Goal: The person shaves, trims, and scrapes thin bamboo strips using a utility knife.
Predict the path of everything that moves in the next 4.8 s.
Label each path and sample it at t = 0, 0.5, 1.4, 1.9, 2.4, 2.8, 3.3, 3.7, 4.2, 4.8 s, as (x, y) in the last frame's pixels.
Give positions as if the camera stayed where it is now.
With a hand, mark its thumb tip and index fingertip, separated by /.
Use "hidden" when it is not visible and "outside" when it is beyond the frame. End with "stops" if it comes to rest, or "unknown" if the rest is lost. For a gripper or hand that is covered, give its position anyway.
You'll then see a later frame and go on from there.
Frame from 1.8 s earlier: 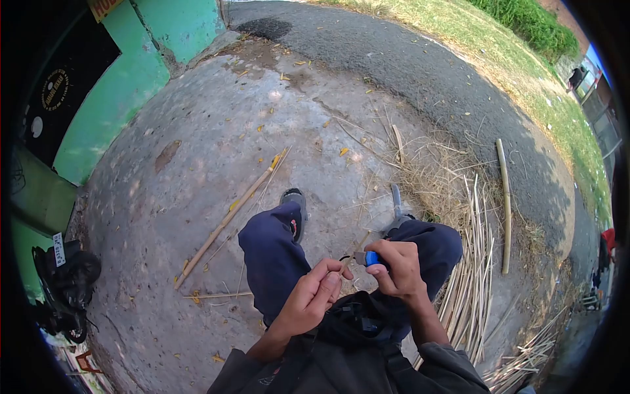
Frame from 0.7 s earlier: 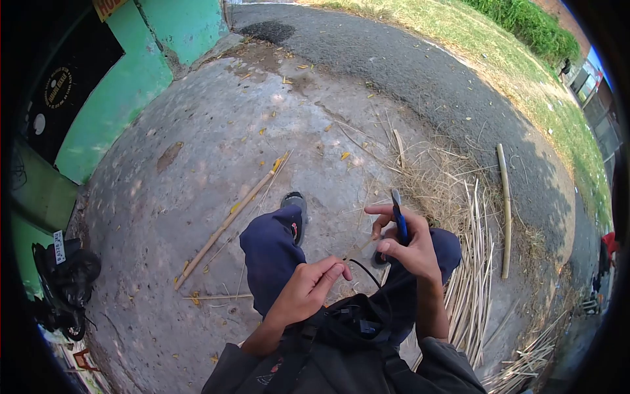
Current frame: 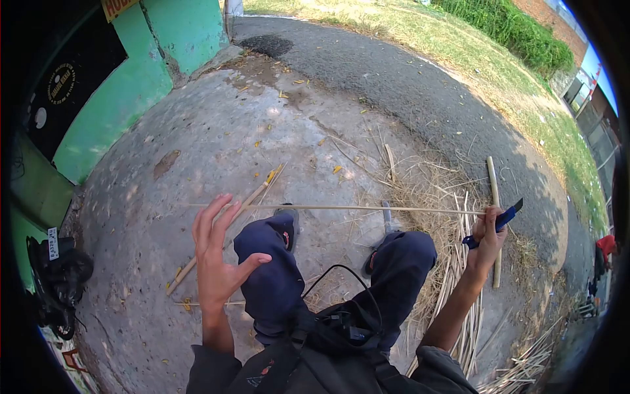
blue utility knife: (500, 221) (461, 248) (515, 258) (502, 255) (484, 253) (508, 254) (483, 243) (477, 248) (380, 281) (405, 269)
long thin bamboo strip: (335, 207) (314, 140) (316, 246) (336, 158) (339, 126) (336, 229) (332, 271) (359, 288) (363, 284) (355, 294)
left hand: (276, 257)/(245, 209) (296, 217)/(272, 185) (175, 239)/(163, 224) (183, 226)/(181, 228) (200, 214)/(198, 219) (178, 228)/(167, 220) (271, 271)/(263, 241) (353, 293)/(360, 287) (354, 289)/(359, 288) (350, 300)/(352, 303)
right hand: (493, 209)/(489, 209) (459, 233)/(455, 232) (521, 244)/(516, 238) (498, 236)/(495, 232) (480, 233)/(475, 230) (507, 243)/(504, 241) (472, 231)/(469, 234) (457, 233)/(456, 230) (364, 290)/(382, 279) (386, 272)/(404, 269)

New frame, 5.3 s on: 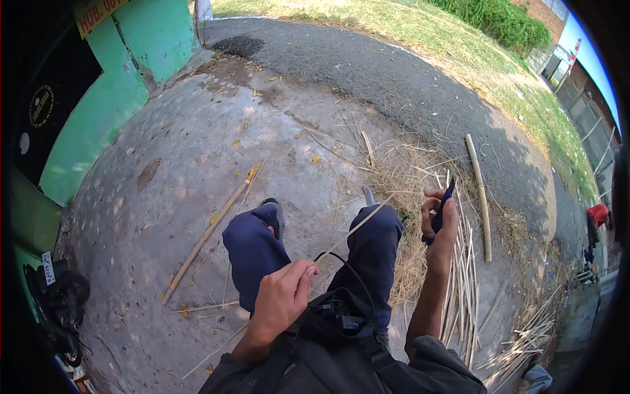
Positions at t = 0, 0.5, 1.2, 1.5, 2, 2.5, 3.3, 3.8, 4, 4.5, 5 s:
blue utility knife: (442, 210) (416, 242) (349, 251) (412, 232) (415, 235) (361, 244) (379, 213) (424, 202) (396, 209) (412, 200) (351, 252)
long thin bamboo strip: (317, 260) (214, 259) (232, 113) (332, 87) (453, 180) (407, 161) (393, 174) (378, 187) (389, 194) (391, 181) (403, 173)
left hand: (311, 268)/(313, 271) (268, 268)/(265, 257) (289, 222)/(299, 183) (310, 224)/(323, 206) (346, 266)/(352, 265) (334, 252)/(339, 255) (321, 261)/(327, 260) (301, 274)/(305, 274) (307, 270)/(310, 269) (320, 258)/(325, 258) (334, 253)/(334, 260)
right hand: (452, 197)/(429, 197) (383, 246)/(382, 243) (336, 252)/(326, 260) (396, 228)/(386, 221) (388, 226)/(389, 219) (351, 249)/(357, 236) (369, 215)/(377, 213) (443, 187)/(419, 184) (391, 202)/(380, 200) (399, 194)/(394, 185) (341, 258)/(348, 248)

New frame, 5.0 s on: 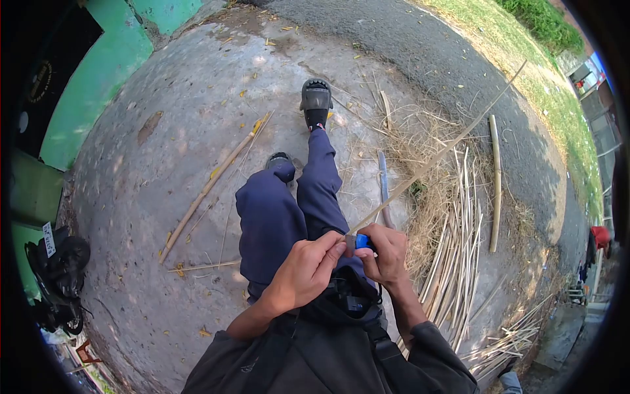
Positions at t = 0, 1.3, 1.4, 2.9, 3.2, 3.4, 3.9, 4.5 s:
blue utility knife: (361, 241) (376, 242) (393, 229) (373, 241) (367, 252) (374, 245) (389, 227) (434, 166)
long thin bamboo strip: (441, 155) (454, 163) (448, 165) (452, 146) (454, 148) (450, 143) (441, 146) (419, 166)
left hand: (342, 243)/(341, 250) (341, 264)/(342, 270) (337, 269)/(336, 273) (346, 249)/(350, 260) (349, 257)/(348, 271) (350, 260)/(347, 274) (344, 262)/(342, 270) (328, 268)/(327, 274)
right hand: (349, 249)/(359, 235) (358, 250)/(376, 232) (380, 230)/(389, 222) (356, 251)/(368, 232) (352, 260)/(363, 244) (357, 253)/(369, 239) (370, 233)/(386, 225) (434, 162)/(434, 172)

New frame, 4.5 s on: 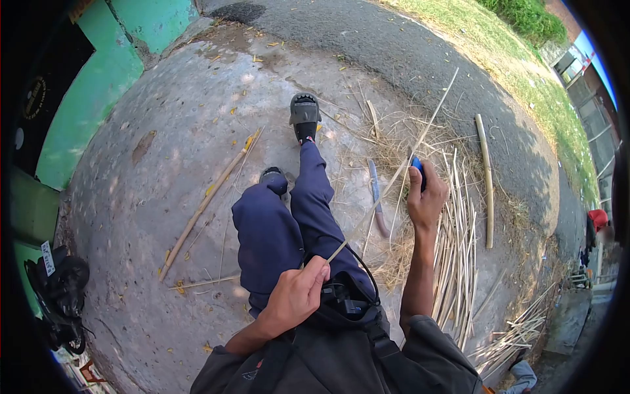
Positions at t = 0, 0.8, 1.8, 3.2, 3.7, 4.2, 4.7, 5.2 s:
blue utility knife: (417, 167) (409, 198) (358, 242) (434, 160) (427, 147) (423, 160) (412, 174) (423, 186)
long thin bamboo strip: (402, 167) (416, 167) (433, 136) (407, 186) (393, 178) (403, 174) (395, 181) (386, 208)
left hand: (324, 270)/(324, 275) (332, 253)/(335, 255) (335, 248)/(337, 258) (306, 288)/(308, 293) (301, 286)/(302, 288) (309, 266)/(293, 234) (355, 244)/(363, 227) (352, 245)/(352, 255)
right hand: (416, 163)/(419, 173) (390, 197)/(382, 182) (342, 251)/(353, 237) (431, 158)/(429, 166) (423, 145)/(427, 155) (419, 161)/(418, 172) (401, 174)/(407, 176) (411, 183)/(419, 184)

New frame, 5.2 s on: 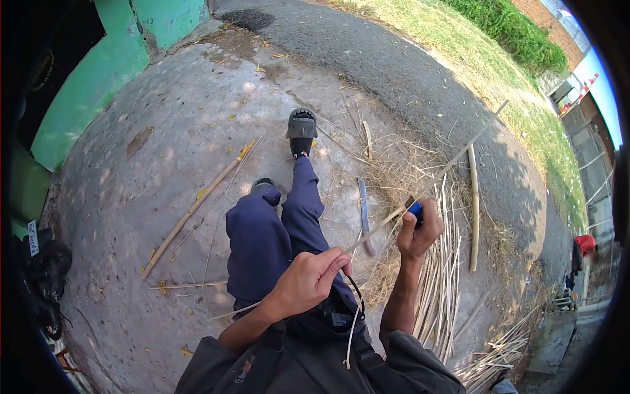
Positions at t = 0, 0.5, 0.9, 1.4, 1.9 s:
blue utility knife: (414, 209) (400, 209) (389, 207) (383, 207) (372, 227)
long thin bamboo strip: (379, 227) (362, 230) (348, 233) (336, 239) (295, 221)
left hand: (345, 259)/(344, 268) (331, 261)/(331, 270) (324, 262)/(325, 272) (317, 259)/(318, 271) (291, 231)/(290, 238)
right hand: (403, 205)/(411, 207) (392, 213)/(392, 216) (379, 205)/(387, 207) (382, 208)/(376, 218) (365, 222)/(363, 227)

